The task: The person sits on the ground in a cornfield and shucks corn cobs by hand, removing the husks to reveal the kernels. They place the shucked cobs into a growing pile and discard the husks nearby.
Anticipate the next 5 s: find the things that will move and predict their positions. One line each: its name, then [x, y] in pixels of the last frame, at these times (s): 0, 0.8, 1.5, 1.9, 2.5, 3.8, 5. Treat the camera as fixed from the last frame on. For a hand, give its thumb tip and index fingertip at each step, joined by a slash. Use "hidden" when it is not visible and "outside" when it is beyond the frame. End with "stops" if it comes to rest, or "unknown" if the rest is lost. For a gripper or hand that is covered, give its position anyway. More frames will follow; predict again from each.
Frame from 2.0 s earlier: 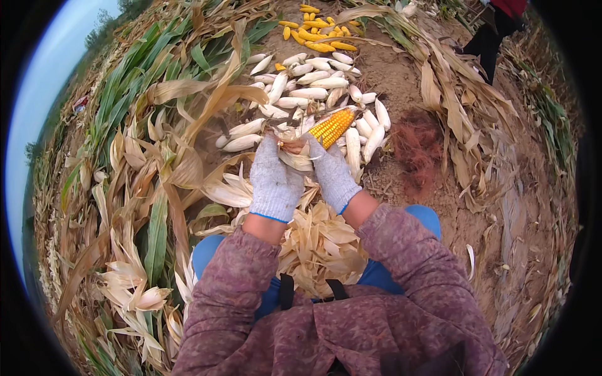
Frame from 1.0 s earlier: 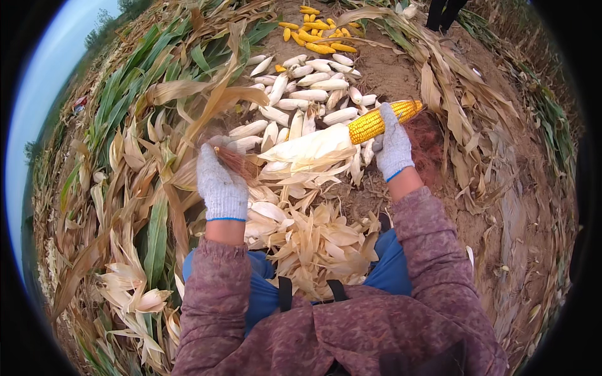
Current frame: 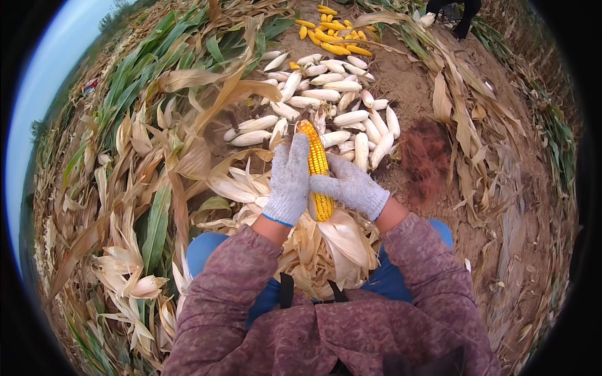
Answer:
yellow corn cob: [316, 171] [311, 166] [319, 151] [354, 141] [396, 126] [319, 206] [319, 206]
pale corn husk bunch: [340, 235] [325, 222] [314, 196] [305, 176] [329, 138] [347, 218] [347, 218]
tuft of reddish-brown corn silk: hidden hidden hidden [239, 106] [220, 136] [291, 138] [365, 148]
left hand: [297, 137]/[305, 136] [284, 127]/[300, 128] [272, 129]/[282, 125] [223, 117]/[238, 115] [188, 124]/[201, 118] [284, 132]/[290, 130] [317, 164]/[308, 140]
right hand: [307, 185]/[308, 165] [307, 201]/[304, 176] [314, 163]/[315, 152] [363, 129]/[358, 135] [394, 117]/[397, 110] [314, 166]/[312, 158] [384, 145]/[378, 139]

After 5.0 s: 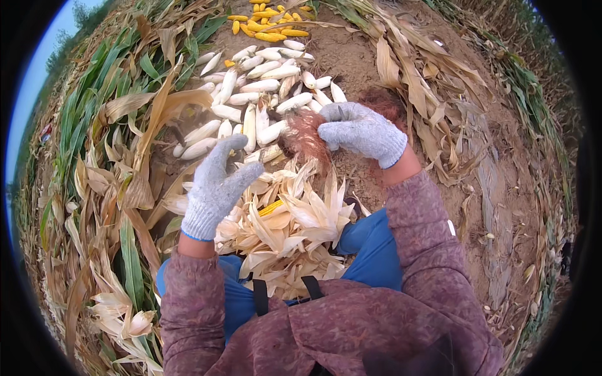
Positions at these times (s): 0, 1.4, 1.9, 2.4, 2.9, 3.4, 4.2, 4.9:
metal husking nail: hidden [253, 154] [273, 129] [280, 128] [280, 131] [292, 123] [326, 112] [369, 99]
left hand: [255, 167]/[243, 143] [235, 141]/[242, 131] outside/[219, 368] [258, 270]/[261, 258] [248, 241]/[252, 232] [268, 192]/[271, 176] [213, 335]/[204, 284] [228, 154]/[233, 151]
right hand: [324, 130]/[318, 124] [263, 161]/[258, 156] [285, 137]/[283, 132] [291, 136]/[290, 132] [291, 138]/[289, 134] [300, 131]/[299, 124] [452, 160]/[405, 147] [359, 78]/[325, 74]

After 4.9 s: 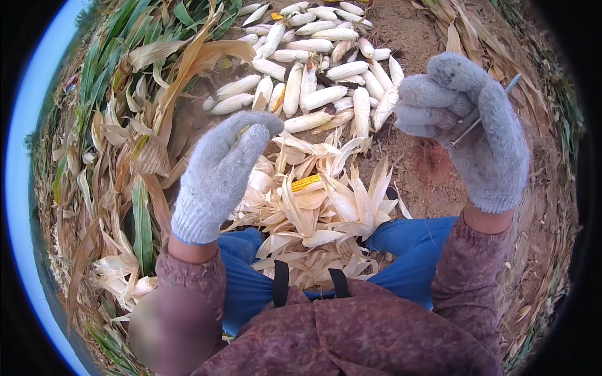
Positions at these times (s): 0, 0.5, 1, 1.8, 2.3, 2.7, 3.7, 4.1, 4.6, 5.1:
yellow corn cob: [306, 183] [306, 183] [306, 183] [306, 183] [302, 189] [317, 160] [342, 83] [339, 92] [362, 107] [379, 108]
pale corn husk bunch: [340, 200] [340, 200] [340, 200] [340, 200] [322, 215] [328, 193] [308, 223] [336, 213] [348, 230] [348, 235]
metal husking nail: [485, 111] [427, 100] [394, 80] [323, 160] hidden hidden hidden hidden hidden hidden
left hand: [267, 130]/[274, 123] [218, 94]/[292, 90] [204, 122]/[228, 116] [244, 181]/[249, 157] [243, 170]/[239, 137] [253, 148]/[244, 121] [355, 157]/[330, 111] [355, 159]/[321, 120] [362, 165]/[324, 96] [371, 187]/[364, 156]
right hand: [484, 78]/[428, 51] [423, 76]/[381, 73] [373, 102]/[351, 90] [326, 163]/[328, 161] [323, 190]/[324, 183] [331, 175]/[341, 166] [353, 116]/[336, 99] [349, 100]/[347, 87] [338, 108]/[342, 97] [364, 99]/[363, 87]

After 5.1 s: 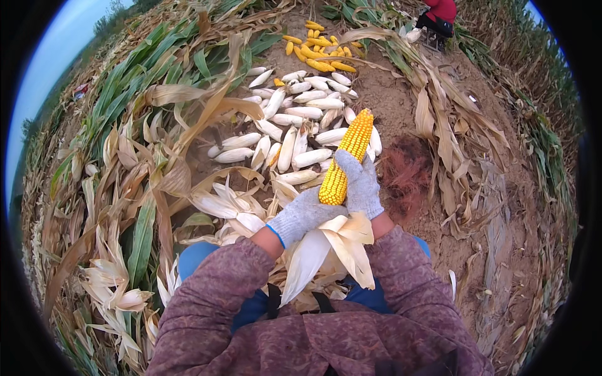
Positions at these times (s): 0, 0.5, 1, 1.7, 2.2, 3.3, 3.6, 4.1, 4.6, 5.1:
yellow corn cob: [347, 156] [347, 151] [345, 154] [348, 152] [344, 157] [367, 141] [372, 156] [292, 193] [298, 196] [267, 182]
pale corn husk bunch: [329, 244] [334, 241] [333, 244] [326, 247] [318, 248] [299, 250] [287, 261] stops
left hand: [345, 217]/[340, 198] [340, 207]/[338, 185] [342, 200]/[336, 186] [337, 201]/[332, 193] [339, 210]/[330, 200] [348, 286]/[345, 278] [325, 262]/[318, 236] [306, 198]/[309, 192] [304, 209]/[310, 193] [285, 187]/[280, 179]
right hand: [339, 153]/[339, 146] [341, 150]/[339, 141] [335, 152]/[335, 146] [345, 143]/[338, 144] [346, 143]/[331, 147] [369, 122]/[361, 124] [389, 135]/[372, 138] [311, 178]/[302, 186] [308, 177]/[303, 173] [290, 195]/[286, 184]

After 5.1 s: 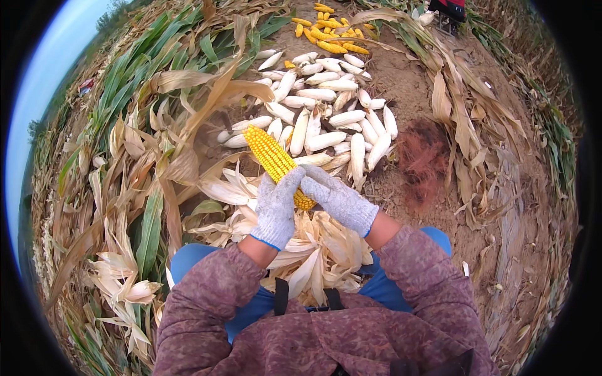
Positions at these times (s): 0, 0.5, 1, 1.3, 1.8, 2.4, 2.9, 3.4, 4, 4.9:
yellow corn cob: [278, 167] [329, 136] [290, 246] [288, 27] hidden hidden hidden hidden hidden hidden
metal husking nail: hidden hidden [223, 115] [235, 120] [206, 109] [330, 158] [370, 138] [374, 137] [370, 138] [365, 145]
left hand: [297, 172]/[292, 164] [262, 149]/[266, 139] [226, 145]/[226, 129] [234, 150]/[237, 134] [209, 129]/[215, 120] [318, 175]/[324, 174] [344, 208]/[346, 210] [351, 223]/[350, 223] [349, 230]/[347, 228] [348, 237]/[347, 231]
right hand: [303, 180]/[298, 169] [333, 149]/[326, 150] [294, 234]/[299, 241] [375, 96]/[358, 87] [327, 151]/[320, 153] [328, 157]/[318, 156] [373, 131]/[361, 129] [379, 129]/[366, 126] [375, 130]/[362, 128] [369, 136]/[357, 134]

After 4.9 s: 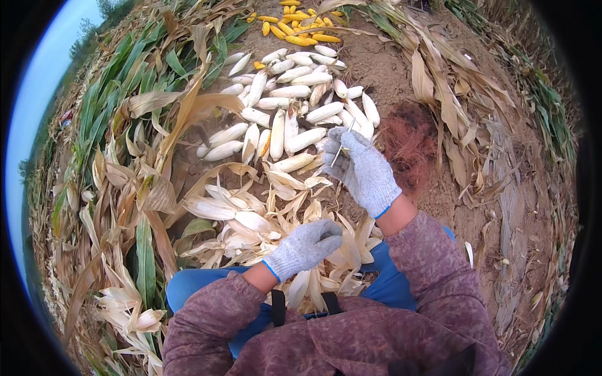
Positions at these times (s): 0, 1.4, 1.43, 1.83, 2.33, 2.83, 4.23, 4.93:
metal husking nail: [341, 144] [338, 146] [339, 147] [343, 142] [349, 139] [380, 123] [388, 122] [278, 201]
corn ear in white husk: [293, 163] [293, 163] [293, 163] [293, 163] [293, 163] [293, 163] [300, 139] [267, 181]
left hand: [338, 242]/[337, 235] [341, 244]/[337, 236] [341, 244]/[337, 236] [340, 245]/[335, 236] [341, 241]/[336, 233] [310, 189]/[303, 190] [305, 147]/[300, 143] [257, 177]/[266, 172]
right hand: [345, 134]/[331, 134] [342, 137]/[332, 138] [342, 137]/[332, 138] [347, 134]/[335, 134] [353, 131]/[342, 130] [388, 116]/[376, 113] [390, 123]/[374, 117] [297, 208]/[293, 194]

